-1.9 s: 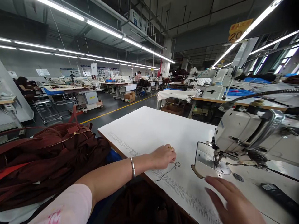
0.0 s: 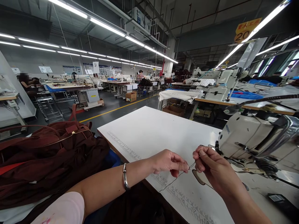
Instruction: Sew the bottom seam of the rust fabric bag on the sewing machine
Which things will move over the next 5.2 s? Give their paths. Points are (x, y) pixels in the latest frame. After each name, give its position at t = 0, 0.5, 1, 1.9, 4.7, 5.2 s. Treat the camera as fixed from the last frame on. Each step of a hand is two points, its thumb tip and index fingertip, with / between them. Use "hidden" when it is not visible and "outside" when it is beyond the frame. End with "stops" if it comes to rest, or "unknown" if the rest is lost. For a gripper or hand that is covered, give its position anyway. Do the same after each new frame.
dark thread: (181, 174) (184, 167) (187, 163) (197, 158) (184, 188) (184, 190)
left hand: (190, 168)/(189, 169) (186, 170)/(179, 167) (178, 175)/(173, 173) (195, 167)/(189, 166) (207, 188)/(212, 192) (207, 189)/(213, 195)
right hand: (198, 148)/(197, 152) (200, 147)/(199, 147) (209, 138)/(209, 138) (210, 137)/(210, 138) unknown

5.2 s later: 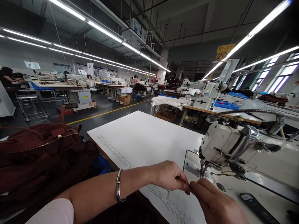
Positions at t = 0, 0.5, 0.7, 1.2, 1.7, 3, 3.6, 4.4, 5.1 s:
dark thread: (169, 193) (191, 183) (190, 183) (189, 185) (187, 186) (204, 199) outside outside outside
left hand: (189, 190)/(194, 196) (191, 185)/(194, 187) (192, 189)/(195, 198) (187, 180)/(188, 185) (189, 180)/(191, 183) (197, 185)/(199, 192) (223, 218)/outside unknown

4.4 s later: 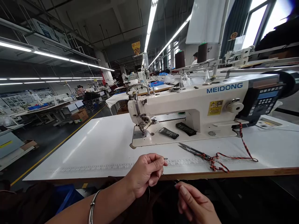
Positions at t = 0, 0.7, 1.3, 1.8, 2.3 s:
dark thread: (165, 159) (157, 172) hidden hidden hidden
small sewing needle: (177, 182) (203, 191) hidden hidden hidden
left hand: (166, 160)/(166, 165) (157, 158)/(156, 161) unknown
right hand: (181, 186)/(176, 186) (206, 195)/(198, 198) (209, 172)/(210, 172) unknown

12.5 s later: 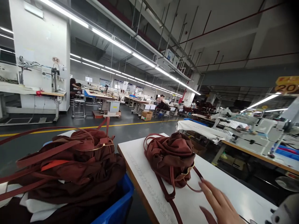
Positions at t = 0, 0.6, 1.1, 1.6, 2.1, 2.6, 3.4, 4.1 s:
rust fabric bag: (170, 159) (175, 160) (181, 173) (182, 176) (182, 179) (182, 177) (180, 181) (185, 184)
right hand: (200, 193)/(193, 176) (182, 166)/(176, 165) unknown

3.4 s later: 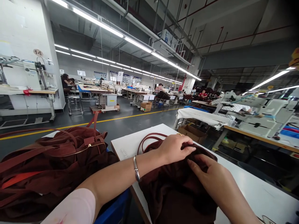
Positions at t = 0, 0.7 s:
rust fabric bag: (178, 185) (185, 189)
left hand: (192, 148)/(192, 147) (184, 150)/(192, 150)
right hand: (189, 161)/(189, 162) (210, 174)/(209, 170)

